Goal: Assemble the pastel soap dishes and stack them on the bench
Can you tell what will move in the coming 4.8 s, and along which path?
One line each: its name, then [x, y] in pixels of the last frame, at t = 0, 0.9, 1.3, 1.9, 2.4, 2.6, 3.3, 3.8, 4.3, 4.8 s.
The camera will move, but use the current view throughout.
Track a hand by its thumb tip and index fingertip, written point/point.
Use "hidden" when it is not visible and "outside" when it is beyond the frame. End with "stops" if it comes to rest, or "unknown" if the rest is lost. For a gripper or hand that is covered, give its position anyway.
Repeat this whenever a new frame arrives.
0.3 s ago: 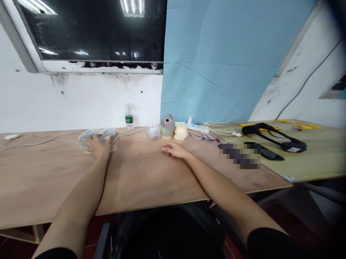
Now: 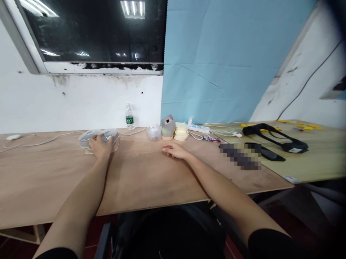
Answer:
cream soap dish base: [181, 125] [181, 125] [181, 125] [181, 125] [180, 125] [181, 125] [161, 128] [155, 144] [153, 158] [155, 157]
left hand: [112, 137]/[103, 135] [117, 137]/[113, 133] [157, 165]/[156, 153] [157, 165]/[155, 152] [157, 165]/[154, 152] [157, 165]/[155, 152] [148, 150]/[141, 135] [143, 145]/[140, 139] [144, 152]/[143, 149] [149, 152]/[146, 146]
right hand: [163, 150]/[163, 148] [182, 134]/[181, 134] [185, 133]/[187, 128] [179, 135]/[182, 128] [180, 134]/[181, 127] [182, 134]/[181, 128] [166, 142]/[165, 140] [163, 144]/[162, 147] [172, 127]/[169, 122] [169, 126]/[169, 122]

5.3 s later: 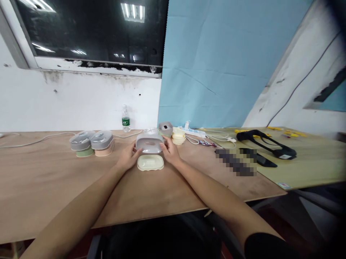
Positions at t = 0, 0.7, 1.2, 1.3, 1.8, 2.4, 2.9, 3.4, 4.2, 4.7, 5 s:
gray slotted soap tray: [149, 143] [150, 159] [151, 160] [151, 160] [151, 160] [151, 160] [151, 161] [151, 160] [149, 162] [150, 159] [126, 132]
clear soap dish lid: [151, 133] [151, 133] [149, 133] [150, 133] [152, 140] [153, 152] [151, 156] [152, 156] [150, 157] [150, 154] [126, 128]
left hand: [142, 149]/[141, 143] [142, 157]/[134, 165] [141, 153]/[135, 162] [141, 154]/[136, 162] [141, 147]/[141, 145] [146, 153]/[141, 144] [146, 156]/[142, 153] [145, 151]/[144, 148] [144, 171]/[144, 150] [144, 170]/[144, 148] [124, 144]/[116, 127]
right hand: [161, 143]/[161, 138] [154, 148]/[160, 150] [150, 134]/[150, 129] [150, 132]/[151, 127] [161, 139]/[162, 144] [161, 145]/[160, 148] [157, 150]/[161, 155] [158, 152]/[159, 155] [157, 151]/[160, 155] [157, 150]/[158, 154] [160, 147]/[159, 150]

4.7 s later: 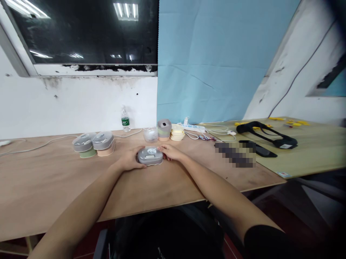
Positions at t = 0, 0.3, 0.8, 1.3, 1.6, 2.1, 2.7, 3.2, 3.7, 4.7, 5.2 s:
gray slotted soap tray: [150, 157] [126, 132] [77, 139] stops
clear soap dish lid: [150, 153] [125, 129] [76, 134] stops
cream soap dish base: [177, 129] [177, 129] [177, 129] [177, 129] [177, 129] [182, 126] [151, 154] [149, 156] [149, 157] [150, 161] hidden
gray slotted soap tray: [164, 124] [164, 124] [164, 124] [164, 124] [164, 124] [164, 124] [164, 124] [163, 126] [152, 138] [149, 154] [148, 154]
left hand: [145, 168]/[144, 147] [124, 144]/[115, 128] [86, 141]/[59, 137] unknown
right hand: [157, 148]/[159, 152] [159, 145]/[159, 148] [158, 149]/[159, 151] [180, 132]/[182, 128] [177, 132]/[175, 130] [184, 129]/[185, 127] [159, 146]/[161, 148] [166, 131]/[164, 127] [160, 137]/[162, 137] [155, 146]/[160, 149] [152, 132]/[149, 131]

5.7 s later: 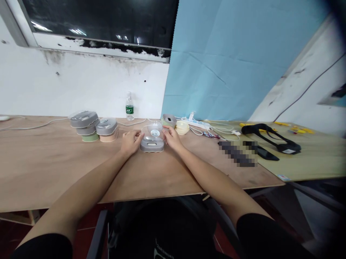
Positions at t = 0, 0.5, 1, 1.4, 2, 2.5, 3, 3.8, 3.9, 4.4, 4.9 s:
gray slotted soap tray: [152, 145] [153, 145] [152, 145] [151, 145] [111, 117] [106, 120] [103, 121] stops
clear soap dish lid: [153, 133] [153, 140] [152, 140] [151, 140] [111, 112] [105, 115] stops
cream soap dish base: [182, 125] [182, 125] [182, 125] [182, 125] [182, 125] [182, 125] [183, 124] [153, 150] [154, 150] [154, 153] [154, 153]
gray slotted soap tray: [169, 118] [169, 118] [169, 118] [169, 118] [169, 118] [169, 118] [169, 118] [169, 118] [169, 119] [170, 112] [154, 147]
left hand: [143, 134]/[142, 132] [143, 138]/[141, 138] [142, 139]/[142, 138] [148, 147]/[147, 136] [116, 124]/[103, 111] [113, 123]/[97, 113] [148, 142]/[148, 134] [149, 146]/[149, 144] [149, 145]/[150, 144] [147, 139]/[143, 125] [145, 141]/[143, 146]
right hand: [163, 130]/[162, 128] [160, 136]/[159, 140] [156, 139]/[158, 137] [157, 138]/[157, 138] [159, 137]/[158, 140] [173, 129]/[173, 127] [183, 129]/[185, 127] [162, 136]/[166, 137] [170, 124]/[170, 121] [170, 119]/[175, 117] [161, 139]/[162, 143]

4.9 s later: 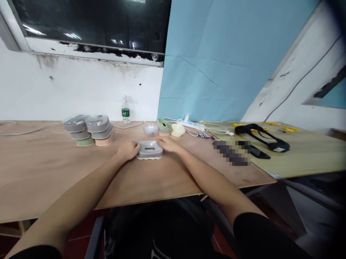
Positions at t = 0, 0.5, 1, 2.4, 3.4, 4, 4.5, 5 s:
gray slotted soap tray: [150, 149] [149, 149] [149, 149] [149, 149] [121, 133] [122, 138] stops
clear soap dish lid: [151, 128] [150, 129] [146, 130] [150, 144] [120, 130] [121, 132] stops
cream soap dish base: [177, 129] [177, 129] [177, 129] [177, 129] [183, 122] [155, 147] [155, 151] [154, 156]
green slotted soap tray: [164, 124] [164, 124] [164, 124] [164, 124] [164, 124] [164, 124] [163, 126] [153, 142]
left hand: [141, 144]/[140, 149] [141, 141]/[137, 140] [138, 135]/[130, 123] [146, 146]/[147, 140] [136, 141]/[131, 134] [149, 155]/[149, 148] [150, 154]/[148, 150] [143, 143]/[143, 137]
right hand: [157, 140]/[158, 145] [151, 131]/[151, 127] unknown

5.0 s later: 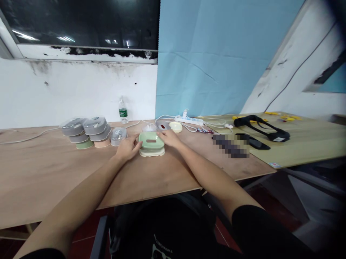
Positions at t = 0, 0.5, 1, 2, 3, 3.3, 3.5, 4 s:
green slotted soap tray: [151, 141] [153, 147] [153, 147] [153, 151] [122, 130] [121, 130] [123, 130] [119, 132]
clear soap dish lid: [150, 128] [148, 128] [148, 130] [153, 145] [122, 125] [121, 125] [122, 125] [119, 127]
cream soap dish base: [176, 127] [176, 127] [176, 127] [176, 127] [175, 126] [177, 127] [178, 130] [159, 133]
left hand: [141, 142]/[141, 136] [141, 141]/[137, 141] [137, 134]/[131, 124] [152, 150]/[148, 141] [127, 136]/[118, 126] [125, 135]/[117, 127] [129, 135]/[122, 124] [152, 155]/[153, 137]
right hand: [157, 134]/[160, 139] [152, 130]/[149, 125] unknown

